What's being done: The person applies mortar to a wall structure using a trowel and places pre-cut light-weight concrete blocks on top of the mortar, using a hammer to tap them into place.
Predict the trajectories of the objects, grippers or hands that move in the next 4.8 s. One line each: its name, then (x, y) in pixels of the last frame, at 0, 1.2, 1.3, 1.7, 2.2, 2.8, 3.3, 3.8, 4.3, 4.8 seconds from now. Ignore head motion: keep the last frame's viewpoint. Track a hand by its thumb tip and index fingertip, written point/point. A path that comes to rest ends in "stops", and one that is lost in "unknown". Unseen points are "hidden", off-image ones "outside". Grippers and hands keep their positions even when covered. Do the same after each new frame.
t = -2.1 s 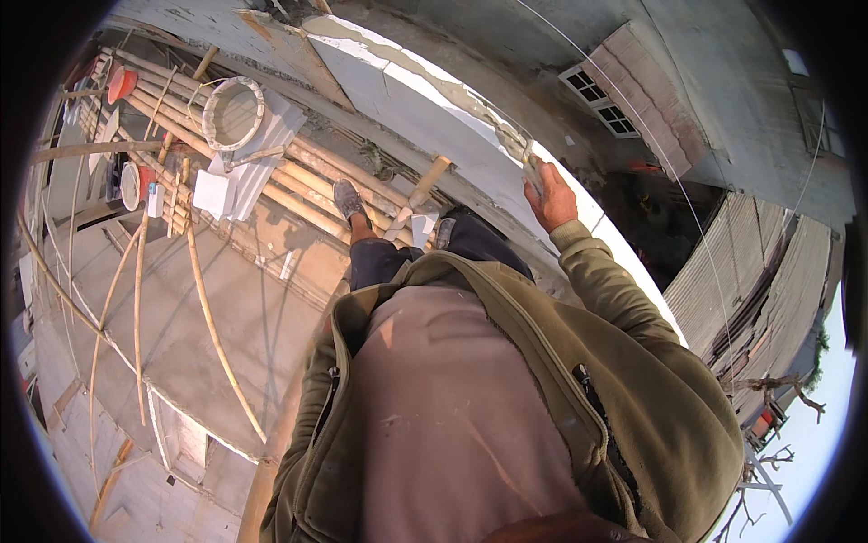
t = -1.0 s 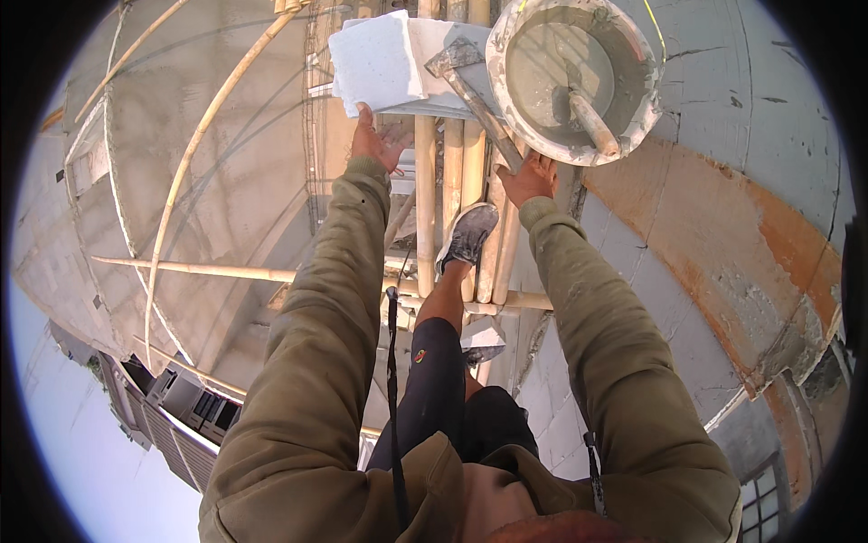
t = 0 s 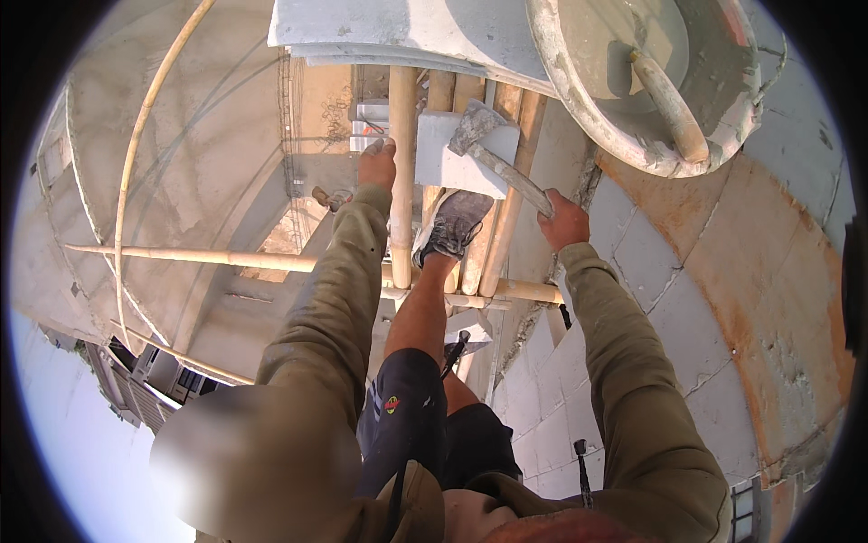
long white concrete block: (414, 27) (414, 27) (414, 27) (414, 27) (480, 33) (498, 50) (493, 92) (500, 508) outside (691, 519)
left hand: (400, 137)/(391, 137) (474, 392)/(465, 370) (470, 389)/(459, 375) (351, 209)/(337, 194) (288, 25)/(286, 36) outside (327, 373)/(336, 360) (373, 520)/(411, 453) outside/(610, 517) outside/(728, 522)

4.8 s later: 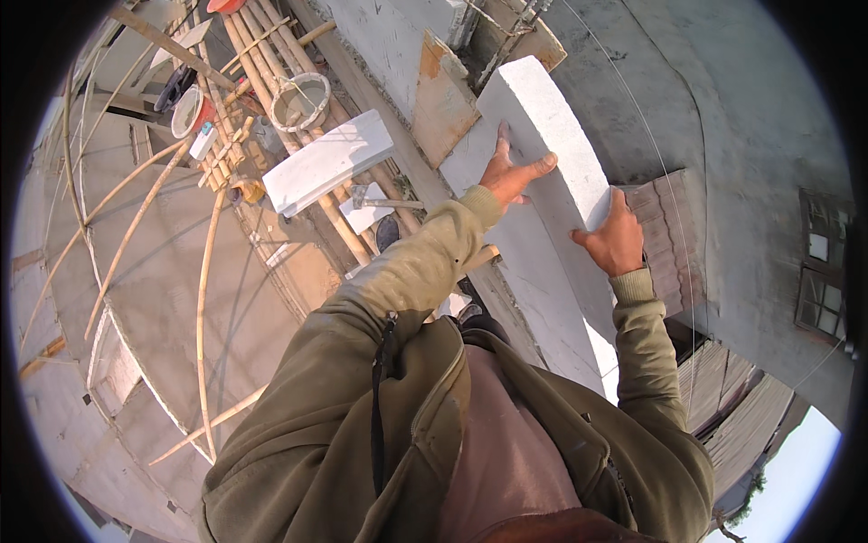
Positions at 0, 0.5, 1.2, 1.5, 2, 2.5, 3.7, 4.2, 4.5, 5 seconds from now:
wooden-handled hatchet hammer: (382, 202) (382, 202) (382, 202) (382, 202) (382, 202) (382, 202) (450, 258) (620, 397) (620, 349) (613, 320)
long white concrete block: (563, 176) (560, 164) (573, 174) (571, 176) (575, 191) (562, 164) (575, 177) (557, 199) stops
left hand: (557, 157)/(502, 132) (560, 144)/(503, 122) (561, 137)/(503, 118) (559, 135)/(500, 118) (574, 148)/(508, 120) (492, 184)/(463, 173) (407, 283)/(384, 266) (592, 241)/(624, 207) (577, 243)/(615, 213) (574, 246)/(610, 215)
right hand: (580, 233)/(610, 197) (579, 222)/(610, 185) (579, 217)/(609, 179) (579, 213)/(607, 175) (582, 213)/(610, 177) (574, 200)/(616, 155) (474, 294)/(480, 274) (594, 409)/(600, 400) (615, 348)/(609, 347) (609, 327)/(604, 324)

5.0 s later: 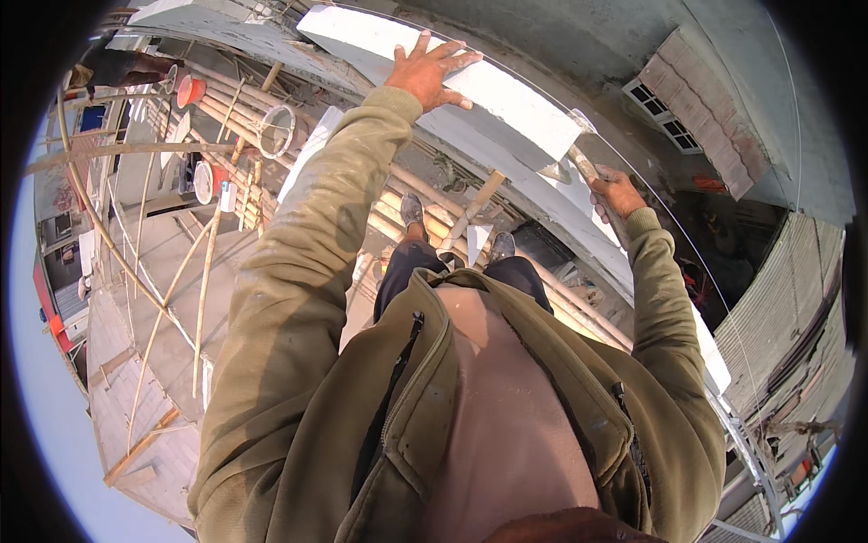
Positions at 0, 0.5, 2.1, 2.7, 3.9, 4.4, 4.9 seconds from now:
wooden-handled hatchet hammer: (586, 166) (610, 244) (370, 28) (562, 100) (383, 173) (363, 215) (351, 200)
long white concrete block: (448, 77) (449, 80) (409, 76) (456, 89) (410, 100) stops
left hand: (462, 104)/(476, 55) (460, 102)/(481, 55) (482, 92)/(466, 105) (456, 78)/(437, 87) (437, 200)/(450, 184) (386, 224)/(398, 216) (394, 199)/(399, 199)
right hand: (588, 177)/(587, 178) (608, 228)/(607, 227) (414, 40)/(400, 14) (592, 163)/(605, 119) (455, 194)/(464, 190) (370, 179)/(378, 177) (270, 136)/(273, 120)

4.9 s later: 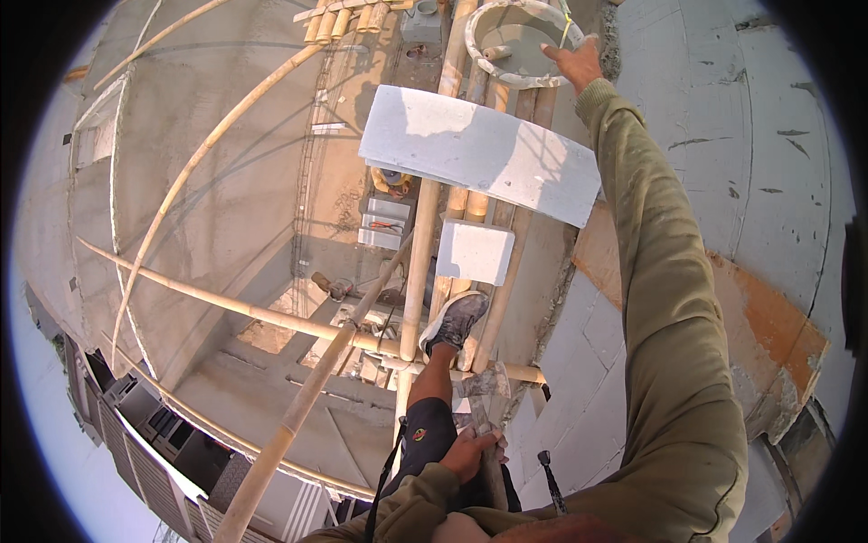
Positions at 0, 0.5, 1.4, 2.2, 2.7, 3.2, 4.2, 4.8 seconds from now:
pointed mortar trowel: (498, 53) (498, 53) (498, 53) (474, 369) (482, 414) outside outside outside
wooden-handled hatchet hammer: (483, 424) (486, 417) (348, 508) (417, 499) (413, 482) (391, 448) (352, 429) (366, 447)
mortar bucket with yellow handle: (523, 41) (555, 91) (506, 501) (474, 365) stops
left hand: (496, 432)/(497, 433) (502, 420)/(501, 419) (354, 528)/(345, 518) (402, 510)/(402, 504) (399, 495)/(398, 488) (380, 469)/(369, 452) (338, 447)/(328, 433) (352, 463)/(344, 452)
right hand: (533, 44)/(562, 39) (651, 10)/(642, 24) (520, 472)/(535, 467) (477, 372)/(481, 365) (479, 423)/(488, 413) outside outside outside

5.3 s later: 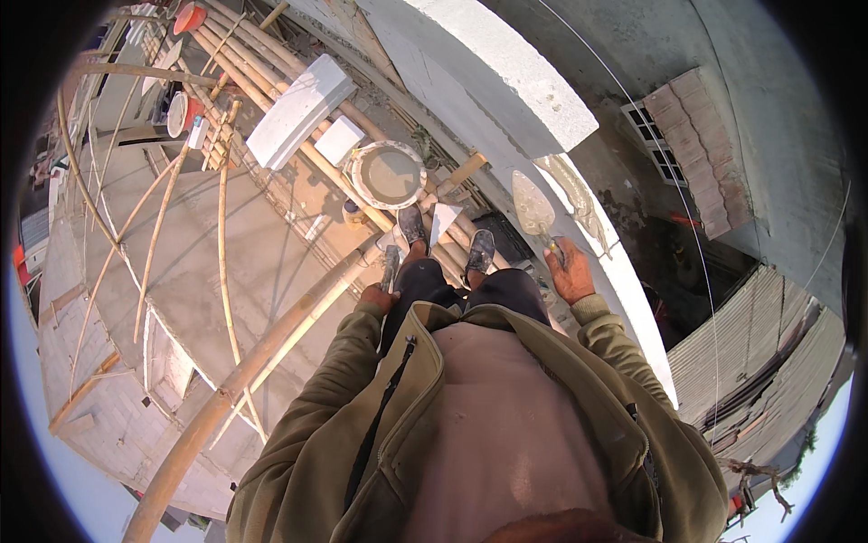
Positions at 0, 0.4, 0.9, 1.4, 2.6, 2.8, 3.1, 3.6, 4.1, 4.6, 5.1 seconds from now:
pointed mortar trowel: (537, 213) (458, 114) (509, 187) (400, 168) (632, 299) (615, 263) (608, 249) (406, 171) (408, 190) (628, 310) (643, 328)
wooden-handled hatchet hammer: (389, 269) (368, 264) (384, 253) (398, 280) (353, 276) (369, 266) (398, 264) (408, 289) (410, 294) hidden hidden
left hand: (398, 295)/(383, 293) (375, 290)/(362, 285) (386, 272)/(373, 269) (397, 297)/(385, 289) (366, 291)/(364, 295) (382, 285)/(379, 288) (409, 290)/(394, 284) (411, 307)/(399, 304) (414, 314)/(401, 311) (377, 289)/(362, 290) (364, 287)/(348, 286)
right hand: (543, 250)/(554, 237) (467, 146)/(480, 145) (514, 220)/(522, 213) (402, 183)/(408, 178) (629, 335)/(636, 329) (614, 302)/(623, 297) (606, 290)/(617, 285) (426, 188)/(430, 181) (424, 208)/(432, 208) (626, 352)/(633, 344) (637, 358)/(646, 354)

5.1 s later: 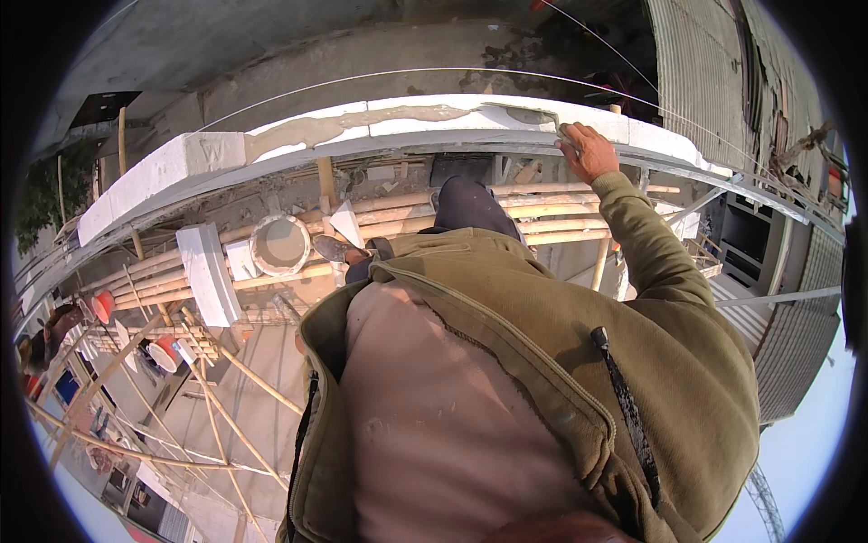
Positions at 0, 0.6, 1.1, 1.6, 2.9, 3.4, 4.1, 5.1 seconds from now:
pointed mortar trowel: (529, 117) (433, 133) (359, 143) (540, 145) (284, 238) (291, 257) (285, 152) (292, 245)
wooden-handled hatchet hammer: hidden hidden (271, 295) (282, 288) (348, 318) (357, 326) (320, 328) (329, 329)
left hand: (329, 334)/(324, 344) (324, 319)/(312, 325) (290, 306)/(281, 313) (296, 298)/(284, 307) (362, 331)/(354, 338) (368, 333)/(363, 342) (339, 339)/(332, 349) (341, 324)/(345, 330)
right hand: (561, 146)/(566, 133) (455, 173)/(465, 163) (376, 174)/(394, 171) (547, 180)/(557, 185) (298, 242)/(300, 233) (296, 253)/(304, 245) (305, 202)/(308, 194) (311, 260)/(309, 241)

